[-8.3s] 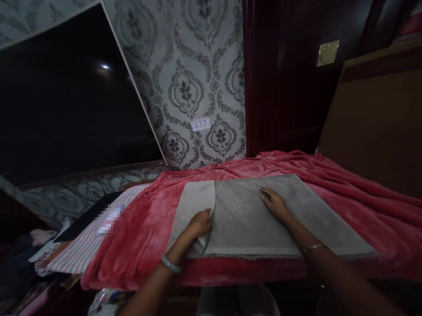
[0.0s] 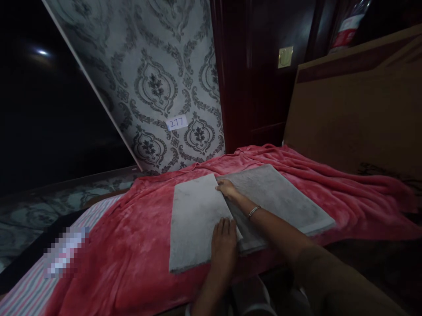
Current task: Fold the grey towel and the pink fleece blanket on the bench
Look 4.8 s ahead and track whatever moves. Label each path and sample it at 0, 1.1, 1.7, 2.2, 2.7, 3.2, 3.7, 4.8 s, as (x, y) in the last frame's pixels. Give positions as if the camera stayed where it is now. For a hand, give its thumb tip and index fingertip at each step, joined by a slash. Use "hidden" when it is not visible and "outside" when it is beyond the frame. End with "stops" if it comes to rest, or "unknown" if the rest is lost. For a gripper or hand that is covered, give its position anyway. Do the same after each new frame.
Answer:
grey towel: (241, 209) (238, 208) (238, 208) (238, 208) (238, 208) (238, 208) (238, 208) (231, 216)
left hand: (227, 236)/(233, 222) (224, 230)/(220, 212) (231, 243)/(231, 222) (201, 227)/(201, 212) (192, 202)/(194, 194) (191, 192)/(190, 186) (206, 204)/(203, 193) (228, 218)/(230, 205)
right hand: (215, 190)/(213, 188) (203, 188)/(200, 179) unknown

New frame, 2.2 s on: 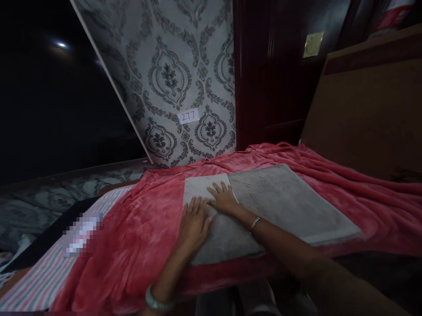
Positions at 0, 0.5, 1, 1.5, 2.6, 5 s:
grey towel: (256, 211) (256, 211) (256, 211) (256, 211) (245, 215) (224, 215)
left hand: (211, 223)/(211, 207) (201, 197)/(204, 189) (200, 187)/(199, 180) (216, 199)/(213, 189) (239, 216)/(241, 202) (195, 186)/(196, 185)
right hand: (206, 200)/(207, 187) (206, 201)/(207, 188) (206, 198)/(208, 186) (242, 195)/(241, 184) (308, 190)/(301, 191) (201, 253)/(195, 242)

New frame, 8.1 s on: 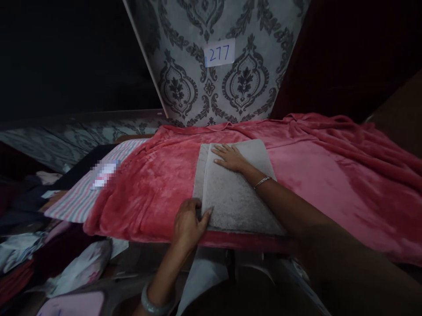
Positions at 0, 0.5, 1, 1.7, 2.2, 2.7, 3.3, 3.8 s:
left hand: (209, 209)/(202, 208) (207, 207)/(206, 212) (205, 208)/(205, 216) (202, 207)/(197, 220) (234, 154)/(230, 142) (231, 155)/(224, 146) (226, 164)/(223, 154) (196, 197)/(194, 182)
right hand: (213, 161)/(211, 151) (215, 155)/(214, 144) (210, 144)/(209, 144) (213, 151)/(210, 142) (241, 149)/(241, 138) (239, 154)/(242, 144) (261, 183)/(261, 169) (279, 202)/(275, 186)

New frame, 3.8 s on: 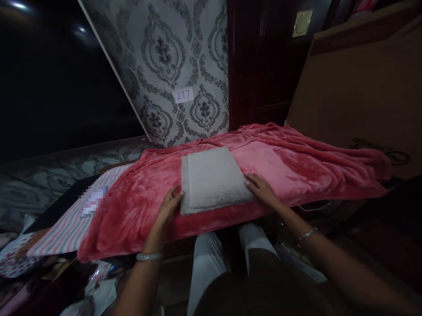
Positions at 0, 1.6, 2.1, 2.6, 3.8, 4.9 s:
grey towel: (212, 179) (243, 163) (216, 183) stops
left hand: (185, 192)/(181, 185) (170, 161)/(168, 155) (182, 170)/(182, 170) (183, 163)/(182, 168) unknown
right hand: (244, 183)/(241, 174) (286, 132)/(276, 126) (239, 166)/(236, 165) (210, 166)/(210, 156) (234, 169)/(232, 160) (232, 169)/(230, 161)

